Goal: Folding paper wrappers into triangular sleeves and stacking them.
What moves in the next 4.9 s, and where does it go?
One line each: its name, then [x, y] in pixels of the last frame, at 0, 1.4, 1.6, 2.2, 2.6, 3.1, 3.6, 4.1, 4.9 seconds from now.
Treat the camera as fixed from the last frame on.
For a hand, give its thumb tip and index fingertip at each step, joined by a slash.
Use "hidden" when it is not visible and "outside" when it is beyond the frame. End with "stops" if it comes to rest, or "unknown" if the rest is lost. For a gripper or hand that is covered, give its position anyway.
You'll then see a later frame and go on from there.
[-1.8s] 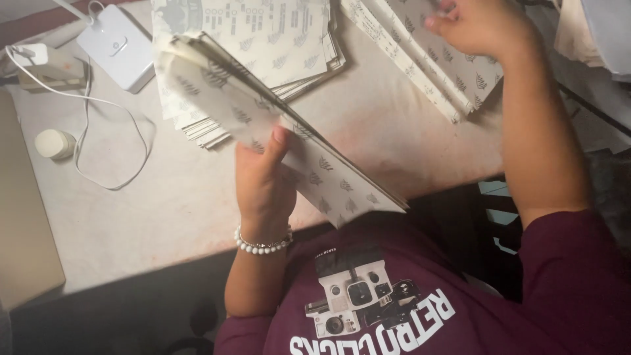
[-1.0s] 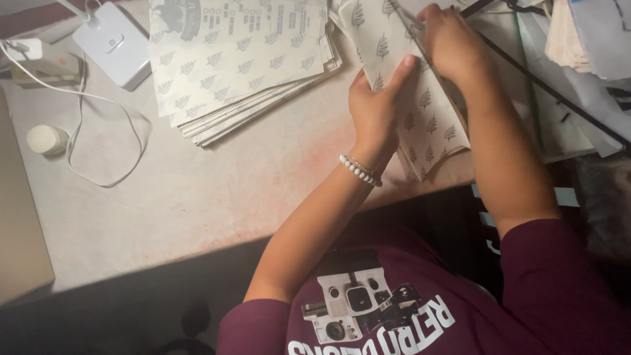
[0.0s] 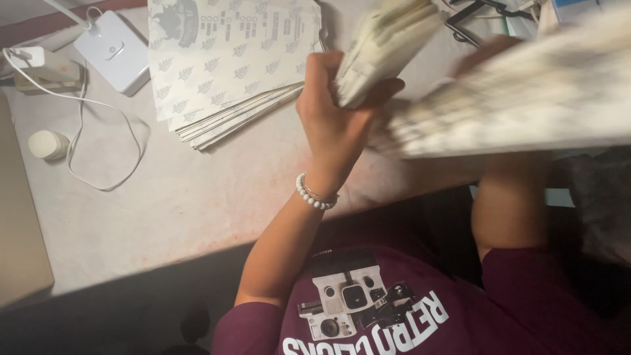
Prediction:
stack of folded fern-print paper sleeves: [513, 106] [365, 138] [351, 138] [346, 135] [355, 125] [353, 130] [355, 132] [349, 134] [351, 126]
left hand: [389, 79]/[344, 77] [308, 158]/[313, 97] [299, 153]/[314, 102] [293, 152]/[315, 100] [291, 166]/[319, 116] [318, 178]/[327, 161] [314, 166]/[318, 164] [297, 162]/[310, 136] [324, 176]/[318, 154]
right hand: [602, 83]/[560, 66] [350, 148]/[336, 113] [376, 183]/[316, 96] [372, 175]/[325, 107] [353, 166]/[353, 158] [397, 143]/[394, 147] [390, 170]/[396, 151] [388, 156]/[366, 120] [370, 157]/[351, 157]

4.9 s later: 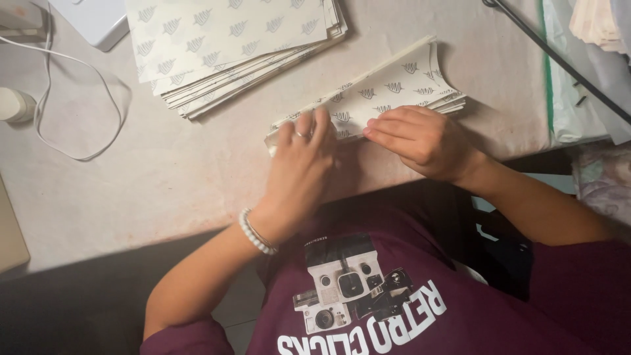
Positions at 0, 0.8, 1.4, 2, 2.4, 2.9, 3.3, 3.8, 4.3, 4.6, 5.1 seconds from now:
stack of folded fern-print paper sleeves: [367, 99] [368, 103] [366, 110] [381, 129] [409, 29] [390, 30] [372, 107] [372, 99] [368, 103] stops
left hand: [333, 154]/[327, 129] [322, 168]/[333, 135] [312, 129]/[329, 114] [319, 127]/[338, 113] [394, 118]/[234, 1] [395, 76]/[341, 55] [340, 164]/[206, 101] [322, 111]/[329, 84] [305, 116]/[333, 73] [307, 124]/[331, 66] [340, 145]/[350, 113]
right hand: [386, 135]/[365, 133] [406, 127]/[415, 127] [405, 130]/[386, 96] [367, 117]/[353, 99] [426, 42]/[443, 4] [395, 80]/[400, 33] [401, 86]/[367, 83] [383, 122]/[348, 63] [395, 137]/[341, 63] [397, 136]/[336, 60] [395, 138]/[341, 72]

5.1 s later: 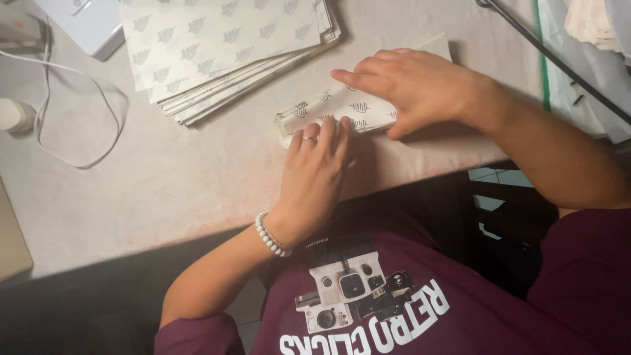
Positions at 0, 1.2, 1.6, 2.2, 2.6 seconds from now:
stack of folded fern-print paper sleeves: [363, 106] [371, 105] [384, 117] [432, 7] [466, 30]
left hand: [337, 147]/[346, 115] [329, 117]/[348, 78] [331, 121]/[346, 93] [463, 71]/outside [462, 80]/[397, 36]
right hand: [393, 139]/[338, 74] [402, 130]/[399, 121] [369, 104]/[364, 87] [424, 45]/outside [406, 72]/[434, 29]

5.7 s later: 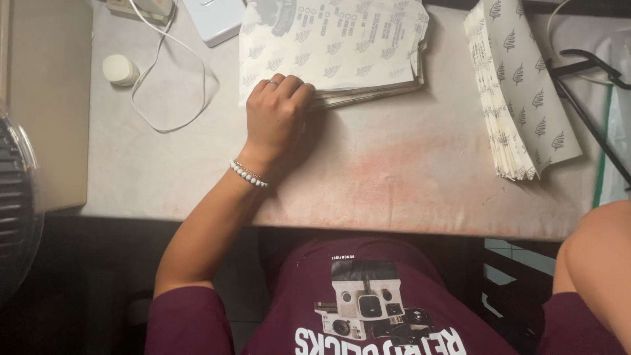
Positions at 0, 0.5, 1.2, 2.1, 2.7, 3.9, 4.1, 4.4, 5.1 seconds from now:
printed paper wrapper sheet: [335, 44] [327, 40] [325, 40] [343, 178] [350, 182] [366, 194] [350, 174] [364, 163] [364, 145]
printed paper wrapper sheet: hidden hidden hidden [335, 37] [349, 44] [343, 122] hidden hidden hidden
left hand: [299, 93]/[303, 98] [295, 89]/[301, 96] [305, 89]/[281, 96] [276, 86]/[283, 81] [291, 81]/[299, 97] [308, 197]/[285, 157] [307, 188]/[243, 139] [283, 170]/[282, 154] [287, 156]/[302, 142]

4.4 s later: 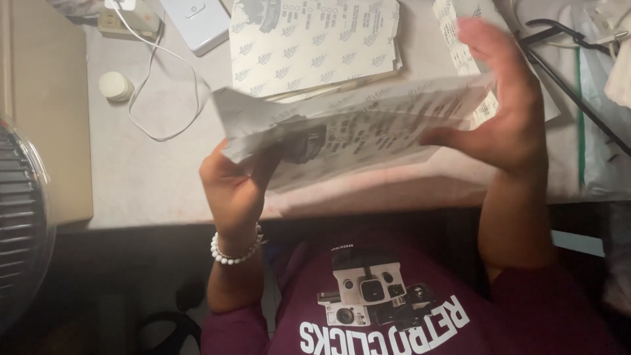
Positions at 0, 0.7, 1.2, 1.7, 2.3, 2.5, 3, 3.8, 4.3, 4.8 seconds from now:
printed paper wrapper sheet: [355, 133] [354, 123] [357, 134] [359, 134] [352, 129] [357, 119] [360, 141] [356, 118] stops
left hand: [280, 147]/[277, 134] [283, 133]/[296, 121] [276, 142]/[273, 136] [266, 149]/[269, 137] [280, 133]/[283, 123] [283, 129]/[287, 123] [294, 137]/[298, 131] [292, 128]/[293, 126] [288, 124]/[291, 123] [297, 127]/[296, 125]
right hand: [425, 142]/[466, 40] [406, 148]/[445, 94] [410, 143]/[470, 94] [417, 138]/[480, 84] [425, 129]/[477, 76] [423, 133]/[480, 79] [416, 137]/[461, 84] [410, 129]/[449, 89] [412, 129]/[443, 94] [410, 131]/[437, 97]

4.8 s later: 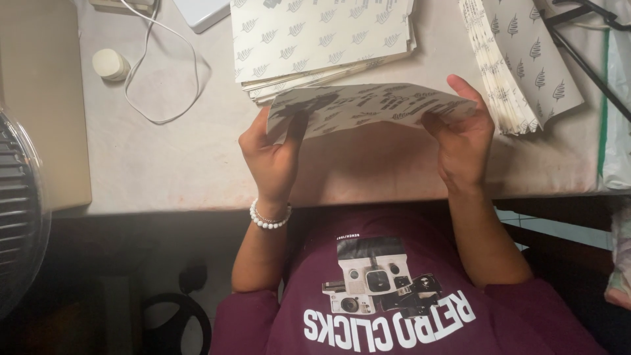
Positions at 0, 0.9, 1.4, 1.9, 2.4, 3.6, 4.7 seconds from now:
printed paper wrapper sheet: [367, 106] [377, 121] [356, 122] [353, 120] [362, 165] stops
left hand: [301, 112]/[301, 110] [304, 131]/[307, 129] [306, 133]/[306, 131] [306, 136]/[308, 136] [299, 121]/[290, 97] [296, 115]/[304, 113] [308, 143]/[322, 112]
right hand: [420, 118]/[451, 82] [419, 127]/[444, 90] [384, 107]/[394, 84] [378, 94]/[383, 88] [347, 108]/[347, 110] [354, 115]/[337, 111] [355, 118]/[341, 110]

